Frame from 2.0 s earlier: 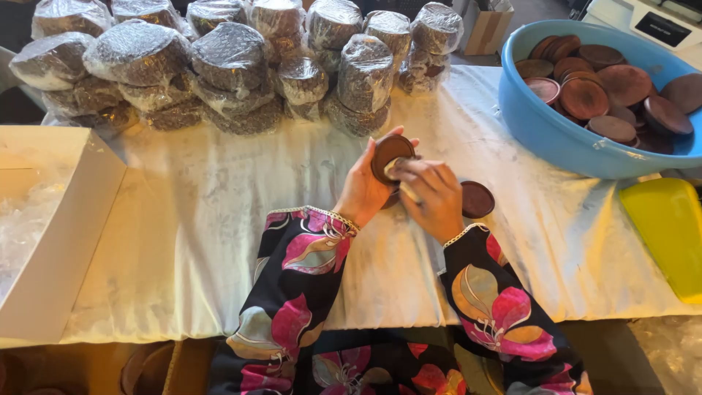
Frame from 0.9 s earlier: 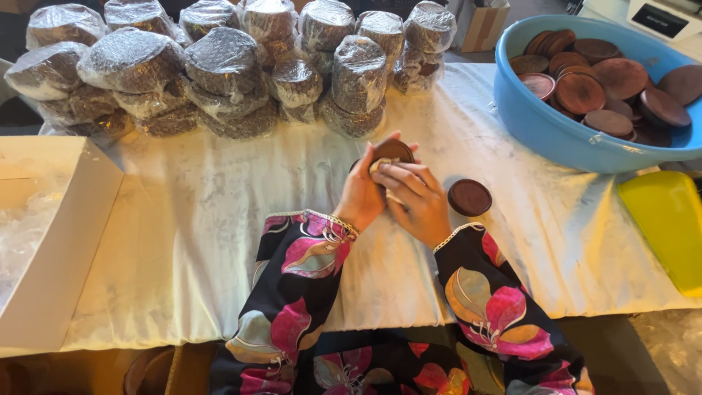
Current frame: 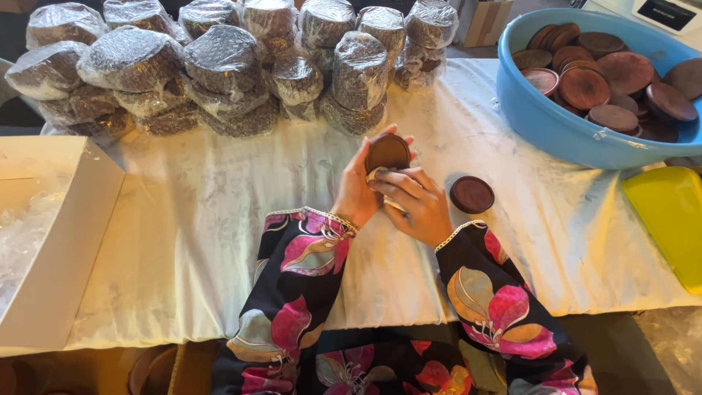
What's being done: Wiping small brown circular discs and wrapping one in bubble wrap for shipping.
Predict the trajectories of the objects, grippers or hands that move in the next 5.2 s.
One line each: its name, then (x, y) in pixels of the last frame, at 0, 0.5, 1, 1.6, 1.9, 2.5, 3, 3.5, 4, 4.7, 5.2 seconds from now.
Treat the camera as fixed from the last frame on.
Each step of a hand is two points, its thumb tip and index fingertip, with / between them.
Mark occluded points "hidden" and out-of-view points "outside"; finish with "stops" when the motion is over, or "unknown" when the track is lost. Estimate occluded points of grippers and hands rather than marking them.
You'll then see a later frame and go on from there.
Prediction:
round brown wooden coaster: (387, 157) (387, 157) (389, 160) (396, 171) (396, 163) (395, 166) (394, 161) (391, 159) (394, 161) (403, 157) (391, 141)
small crumpled white cloth: (377, 174) (386, 175) (392, 170) (392, 155) (396, 166) (385, 159) (379, 172) (382, 172) (381, 177) (451, 164) (384, 158)
left hand: (364, 139)/(395, 128) (368, 141)/(395, 128) (370, 144)/(398, 131) (381, 149)/(409, 141) (375, 145)/(404, 133) (376, 147)/(406, 137) (373, 143)/(403, 130) (368, 140)/(399, 128) (372, 143)/(402, 130) (391, 155)/(400, 146) (359, 140)/(386, 141)
right hand: (387, 198)/(374, 185) (396, 193)/(384, 184) (400, 185)/(393, 174) (401, 181)/(388, 164) (406, 183)/(395, 171) (395, 186)/(382, 168) (389, 196)/(375, 182) (393, 195)/(380, 182) (393, 200)/(380, 185) (429, 153)/(429, 148) (395, 190)/(377, 169)

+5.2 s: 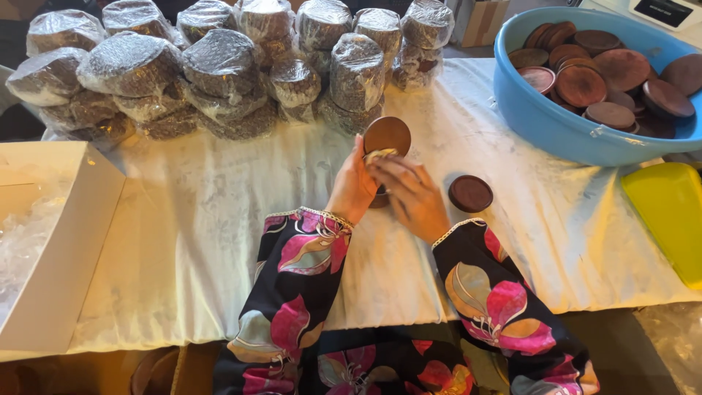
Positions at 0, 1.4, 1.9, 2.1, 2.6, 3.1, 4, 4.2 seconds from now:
round brown wooden coaster: (387, 140) (399, 158) (393, 158) (403, 153) (390, 151) (418, 147) (379, 166) (374, 163)
small crumpled white cloth: (380, 157) (407, 144) (401, 139) (385, 157) (396, 140) (453, 149) (379, 151) (381, 167)
left hand: (355, 140)/(382, 141) (378, 146)/(402, 147) (374, 146)/(397, 147) (364, 142)/(399, 148) (358, 138)/(397, 140) (400, 157)/(387, 140) (355, 138)/(392, 124) (349, 135)/(384, 120)
right hand: (391, 188)/(373, 168) (416, 169)/(402, 151) (408, 172)/(395, 148) (396, 185)/(381, 166) (390, 175)/(395, 139) (443, 143)/(437, 132) (395, 180)/(380, 160) (393, 187)/(378, 172)

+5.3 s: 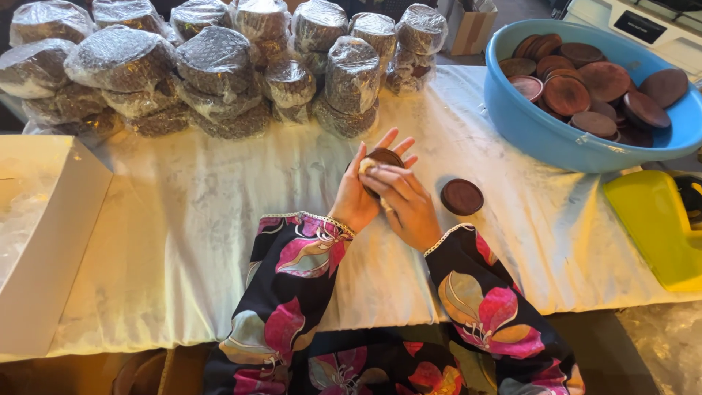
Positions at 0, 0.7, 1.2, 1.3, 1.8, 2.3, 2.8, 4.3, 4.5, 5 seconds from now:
round brown wooden coaster: (383, 169) (375, 169) (381, 164) (400, 162) (385, 161) (379, 168) (400, 155) (399, 167) (396, 170) (376, 184)
small crumpled white cloth: (369, 168) (383, 168) (407, 184) (432, 177) (420, 157) (386, 163) (407, 150) (418, 171) (419, 170) (447, 167)
left hand: (361, 142)/(397, 129) (351, 138)/(389, 126) (355, 144)/(382, 143) (374, 149)/(399, 142) (374, 154)/(392, 144) (354, 146)/(398, 147) (397, 171)/(402, 135) (401, 188)/(407, 141) (407, 192)/(407, 138) (373, 151)/(341, 130)
right hand: (384, 198)/(366, 177) (394, 189)/(385, 172) (388, 179)/(386, 160) (411, 164)/(412, 155) (412, 165)/(414, 147) (380, 179)/(391, 137) (398, 171)/(412, 129) (399, 167)/(399, 158) (401, 166)/(409, 169) (446, 145)/(444, 160)

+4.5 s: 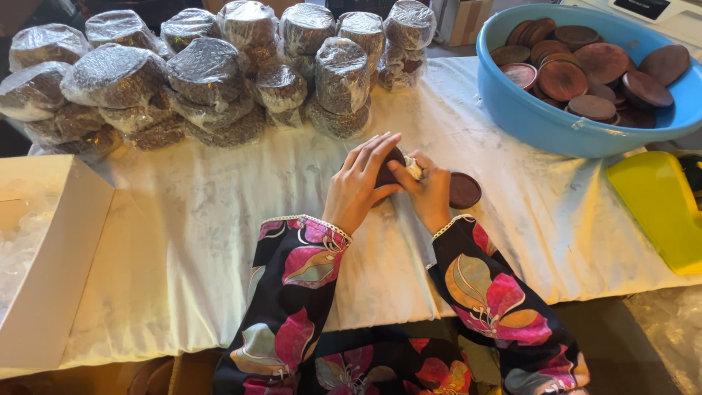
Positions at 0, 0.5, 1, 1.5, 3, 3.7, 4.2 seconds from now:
round brown wooden coaster: (388, 168) (368, 183) (368, 183) hidden hidden hidden hidden
round brown wooden coaster: (463, 190) (463, 190) (451, 189) (375, 175) (375, 160) (365, 159) (365, 160)
small crumpled white cloth: (412, 167) (439, 162) (457, 179) (408, 170) (362, 161) (376, 147) (371, 150)
left hand: (399, 190)/(395, 136) (364, 150)/(332, 131) (354, 149)/(330, 125) (362, 144)/(399, 151) (353, 140)/(386, 126) (347, 138)/(385, 122) (336, 144)/(380, 130)
right hand: (393, 164)/(402, 166) (436, 139)/(436, 155) (427, 200)/(461, 164) (387, 176)/(415, 134) (374, 198)/(359, 175) (380, 179)/(376, 149) (366, 191)/(370, 150)

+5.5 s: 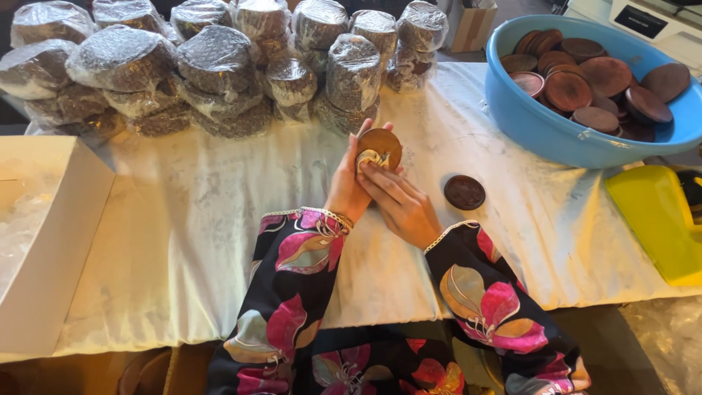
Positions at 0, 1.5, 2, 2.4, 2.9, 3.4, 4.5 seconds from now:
round brown wooden coaster: (378, 150) (375, 153) (376, 155) (378, 151) (382, 152) (395, 148) (376, 160)
small crumpled white cloth: (372, 160) (385, 139) (384, 141) (372, 151) (370, 154) (402, 143) (397, 143)
left hand: (349, 136)/(372, 118) (325, 136)/(389, 129) (322, 138)/(384, 132) (319, 138)/(382, 129) (323, 138)/(383, 137) (393, 163)/(388, 128) (346, 136)/(385, 131)
right hand: (380, 195)/(362, 175) (382, 176)/(382, 138) (397, 172)/(382, 145) (386, 181)/(368, 160) (381, 189)/(364, 164) (392, 167)/(407, 126) (400, 178)/(388, 149)

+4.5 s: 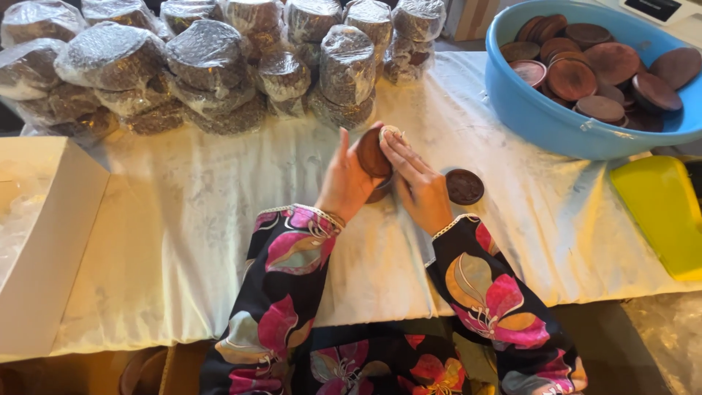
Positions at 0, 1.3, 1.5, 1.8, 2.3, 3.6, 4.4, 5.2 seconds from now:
round brown wooden coaster: (375, 153) (382, 152) (396, 152) (381, 150) (372, 145) (370, 173) (370, 173) hidden
round dark brown wooden coaster: (464, 187) (464, 187) (464, 187) (464, 187) (464, 187) hidden (424, 141) (372, 156)
small crumpled white cloth: (394, 135) (391, 135) (371, 149) (390, 134) (387, 141) (446, 163) (440, 165) (386, 151)
left hand: (342, 129)/(383, 123) (329, 128)/(389, 119) (334, 130)/(395, 122) (328, 127)/(386, 117) (325, 123)/(374, 113) (316, 134)/(324, 124) (333, 134)/(330, 120) (353, 133)/(386, 127)
right hand: (398, 170)/(383, 141) (401, 161)/(391, 135) (387, 178)/(371, 159) (401, 161)/(388, 137) (400, 168)/(379, 148) (430, 145)/(434, 137) (408, 164)/(434, 121) (381, 183)/(370, 156)

